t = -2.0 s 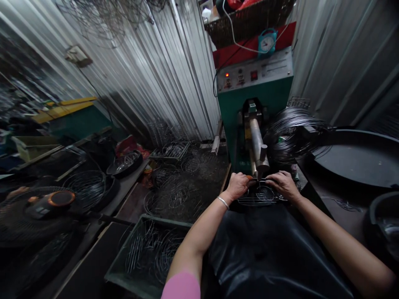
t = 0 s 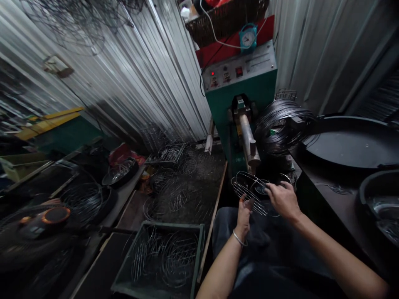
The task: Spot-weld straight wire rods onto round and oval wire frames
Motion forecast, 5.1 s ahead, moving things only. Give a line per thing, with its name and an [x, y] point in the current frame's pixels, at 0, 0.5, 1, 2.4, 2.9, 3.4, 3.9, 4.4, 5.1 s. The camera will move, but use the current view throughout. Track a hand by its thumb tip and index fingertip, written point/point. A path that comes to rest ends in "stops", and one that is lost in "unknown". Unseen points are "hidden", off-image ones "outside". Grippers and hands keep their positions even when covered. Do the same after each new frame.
round wire rack: [254, 194] [247, 217] [247, 223] [259, 232] [253, 215] [256, 210] [246, 202] [248, 198] [242, 187]
left hand: [252, 202]/[246, 196] [236, 232]/[225, 216] [232, 229]/[222, 221] [241, 242]/[233, 232] [238, 231]/[229, 221] [237, 221]/[228, 212] [232, 222]/[220, 207] [235, 209]/[227, 197] [229, 200]/[223, 194]
right hand: [267, 188]/[264, 186] [278, 211]/[274, 214] [274, 219]/[272, 221] [388, 229]/[387, 231] outside unknown

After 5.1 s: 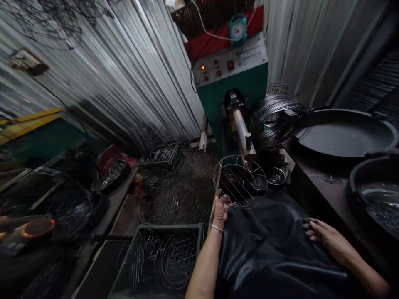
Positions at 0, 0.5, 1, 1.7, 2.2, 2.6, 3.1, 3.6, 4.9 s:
round wire rack: [239, 182] [239, 179] [237, 177] [238, 168] [236, 170] [234, 169] [234, 168] [236, 169] [239, 174]
bunch of short wire rods: [306, 221] [305, 220] [305, 220] [260, 173] [255, 176] [252, 175] [252, 173] [252, 173] [287, 211]
left hand: [227, 196]/[220, 190] [226, 195]/[220, 191] [226, 192]/[221, 191] [222, 177]/[219, 177] [221, 175]/[215, 178] [220, 173]/[213, 177] [219, 173]/[217, 173] [220, 171]/[218, 173] [219, 177]/[220, 177]
right hand: [308, 224]/[307, 220] [307, 223]/[306, 219] [306, 223]/[306, 220] [263, 173]/[260, 174] [254, 175]/[253, 176] [252, 175]/[252, 177] [251, 173]/[251, 174] [252, 172]/[252, 174] [285, 212]/[289, 215]

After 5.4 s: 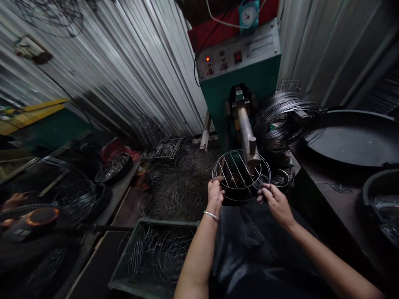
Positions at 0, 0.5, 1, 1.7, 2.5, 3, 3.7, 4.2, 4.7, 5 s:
bunch of short wire rods: [261, 188] [296, 212] [302, 212] [258, 184] [256, 180] [257, 179] [289, 214] [256, 189] [253, 187] [255, 184]
right hand: [265, 186]/[262, 185] [298, 220]/[296, 216] [299, 211]/[299, 214] [257, 184]/[257, 185] [256, 179]/[255, 181] [262, 178]/[260, 179] [290, 220]/[287, 215] [258, 188]/[257, 189] [254, 185]/[254, 186] [255, 184]/[255, 186]

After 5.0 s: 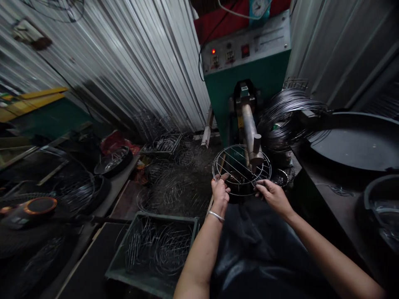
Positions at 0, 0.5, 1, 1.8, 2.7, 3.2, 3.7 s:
bunch of short wire rods: [256, 184] [254, 177] [278, 198] [254, 181] [256, 180] [256, 177] hidden
left hand: [228, 175]/[221, 176] [228, 171]/[225, 171] [225, 170]/[222, 174] [229, 172]/[222, 173] [230, 172]/[226, 173] [230, 171]/[226, 174] [223, 166]/[222, 166]
right hand: [256, 184]/[255, 185] [255, 178]/[255, 181] [278, 197]/[274, 195] [254, 182]/[250, 183] [257, 182]/[253, 182] [254, 178]/[251, 180] outside

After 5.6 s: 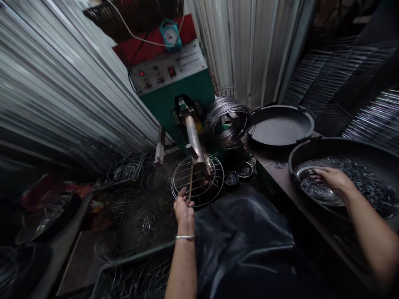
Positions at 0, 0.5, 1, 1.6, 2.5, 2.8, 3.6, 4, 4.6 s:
bunch of short wire rods: [313, 172] [262, 203] [255, 203] [212, 189] [210, 183] [208, 181] [235, 193] [249, 199] [232, 187]
left hand: [185, 193]/[185, 188] [183, 192]/[184, 186] [184, 188]/[183, 188] [185, 187]/[183, 190] [185, 181]/[183, 190] [185, 180]/[183, 186] [187, 176]/[187, 180] [182, 174]/[181, 178] unknown
right hand: [313, 171]/[310, 173] [264, 208]/[260, 203] [256, 207]/[252, 200] [214, 188]/[215, 187] [209, 182]/[210, 183] [207, 181]/[209, 181] [208, 176]/[209, 178] [247, 198]/[247, 198] [232, 189]/[231, 187]

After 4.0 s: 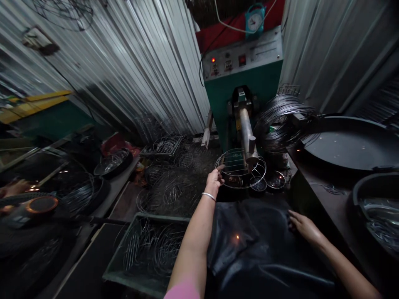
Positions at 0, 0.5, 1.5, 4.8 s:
round wire rack: [240, 169] [240, 169] [239, 168] [232, 176]
bunch of short wire rods: [289, 215] [275, 196] [250, 180] hidden
right hand: [287, 214]/[285, 213] [276, 198]/[273, 196] [251, 181]/[248, 182] outside/[398, 223]

